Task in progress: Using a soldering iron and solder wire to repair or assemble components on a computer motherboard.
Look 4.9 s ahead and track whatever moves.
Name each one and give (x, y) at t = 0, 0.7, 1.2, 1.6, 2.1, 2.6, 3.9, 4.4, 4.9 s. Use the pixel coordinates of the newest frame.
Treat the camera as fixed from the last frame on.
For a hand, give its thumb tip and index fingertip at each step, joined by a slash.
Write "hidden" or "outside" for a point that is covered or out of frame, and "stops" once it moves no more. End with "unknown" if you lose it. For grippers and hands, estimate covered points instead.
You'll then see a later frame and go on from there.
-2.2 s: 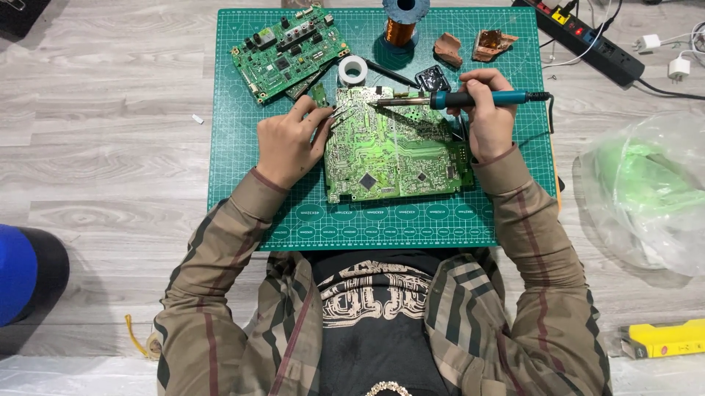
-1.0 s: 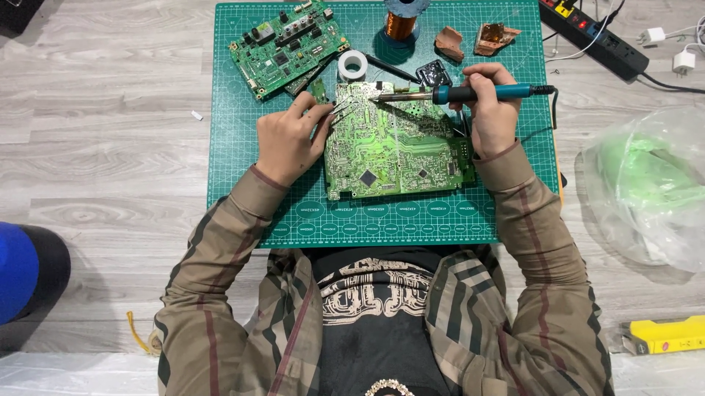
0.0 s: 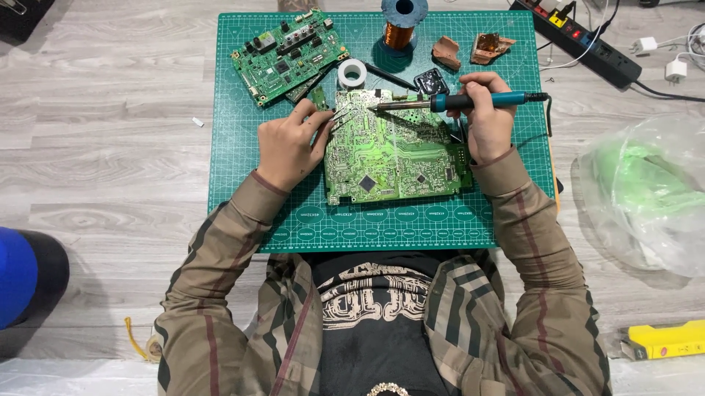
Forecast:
teal soldering iron: (454, 102) (454, 103) (453, 104) (454, 103) (453, 103) (453, 103) (484, 101) (487, 97) (498, 83)
right hand: (471, 84)/(464, 80) (473, 86)/(466, 81) (470, 87)/(464, 82) (473, 86)/(466, 81) (472, 85)/(464, 80) (472, 84)/(464, 80) (509, 76)/(506, 68) (537, 67)/(506, 74) (529, 70)/(545, 46)

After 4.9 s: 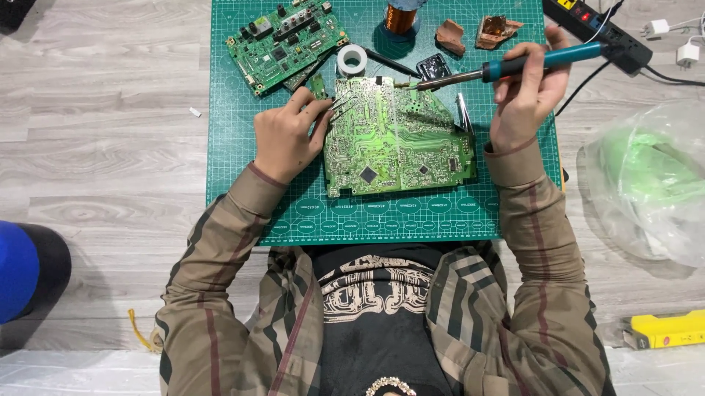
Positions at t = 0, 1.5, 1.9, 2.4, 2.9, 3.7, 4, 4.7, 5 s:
right hand: (538, 54)/(555, 27) (520, 53)/(534, 40) (520, 52)/(534, 41) (521, 53)/(534, 47) stops

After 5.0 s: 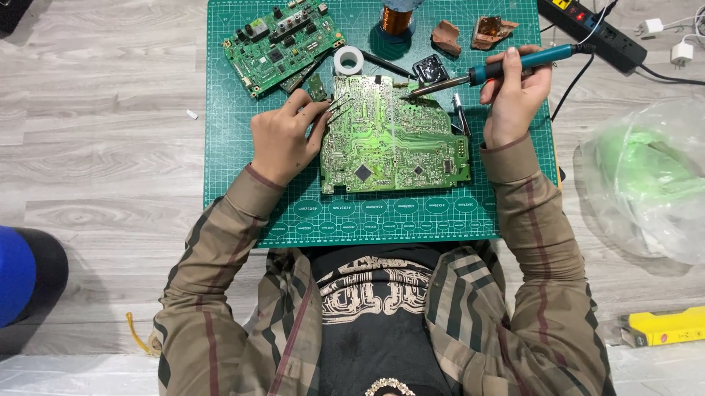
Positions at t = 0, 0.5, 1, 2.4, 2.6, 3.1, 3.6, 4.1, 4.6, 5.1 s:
teal soldering iron: (490, 70) (489, 71) (484, 74) (479, 86) (476, 89) (480, 85) stops
metal tweezers: (332, 107) (332, 106) (332, 106) (332, 107) (332, 107) (322, 96) (319, 96) (312, 98) (318, 102) (326, 96)
left hand: (324, 110)/(324, 104) (325, 110)/(324, 104) (326, 110)/(325, 105) (327, 112)/(327, 107) (328, 112)/(326, 108) (316, 100)/(316, 95) (314, 97)/(313, 91) (304, 101)/(306, 97) (312, 105)/(310, 106) (322, 93)/(321, 115)
right hand: (515, 52)/(523, 49) (514, 53)/(521, 49) (507, 53)/(515, 49) (498, 61)/(506, 54) (496, 61)/(503, 55) (503, 61)/(508, 55) stops

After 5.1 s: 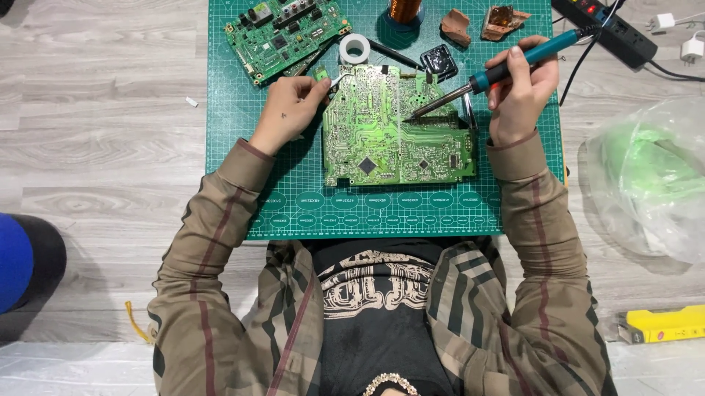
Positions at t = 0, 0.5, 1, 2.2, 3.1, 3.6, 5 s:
teal soldering iron: (492, 75) (500, 75) (560, 56) (561, 55) (536, 52) (534, 30) (497, 49)
large green and brown circuit board: (395, 128) (396, 125) (360, 87) (391, 156) (370, 121) stops
metal tweezers: (331, 84) (330, 82) (287, 33) (326, 203) (264, 132) (281, 31) (301, 45)
left hand: (327, 81)/(324, 103) (327, 79)/(331, 97) (288, 39)/(296, 53) (321, 195)/(303, 200) (260, 119)/(242, 107) (281, 50)/(290, 46) (293, 49)/(293, 50)
right hand: (519, 49)/(525, 43) (529, 50)/(534, 43) (611, 46)/(609, 32) (608, 43)/(582, 42) (576, 35)/(573, 33) (563, 22)/(551, 36) (522, 24)/(508, 27)

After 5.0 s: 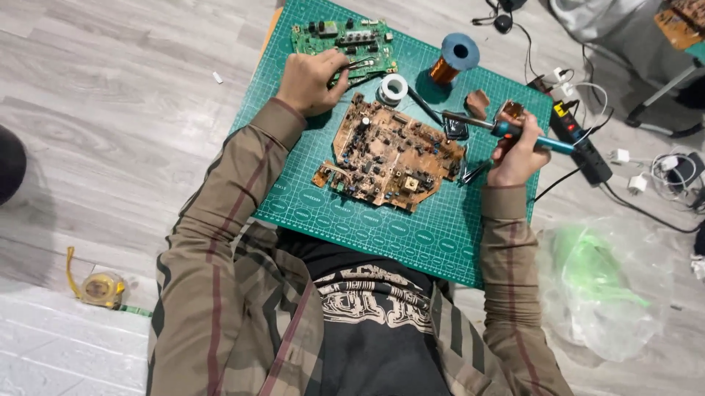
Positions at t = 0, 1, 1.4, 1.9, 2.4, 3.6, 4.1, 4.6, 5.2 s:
teal soldering iron: (510, 130) (498, 129) (506, 131) (505, 136) (501, 136) (533, 131) (510, 132) stops
left hand: (344, 67)/(343, 67) (369, 83)/(371, 81) (367, 89)/(373, 89) (367, 89)/(373, 91) (366, 82)/(372, 80) (366, 86)/(374, 81) stops
right hand: (535, 118)/(522, 116) (525, 109)/(507, 120) (534, 109)/(522, 122) (529, 109)/(523, 113) (524, 108)/(516, 113) (568, 107)/(549, 116) (537, 106)/(517, 122) (530, 108)/(514, 124) (529, 106)/(517, 117)

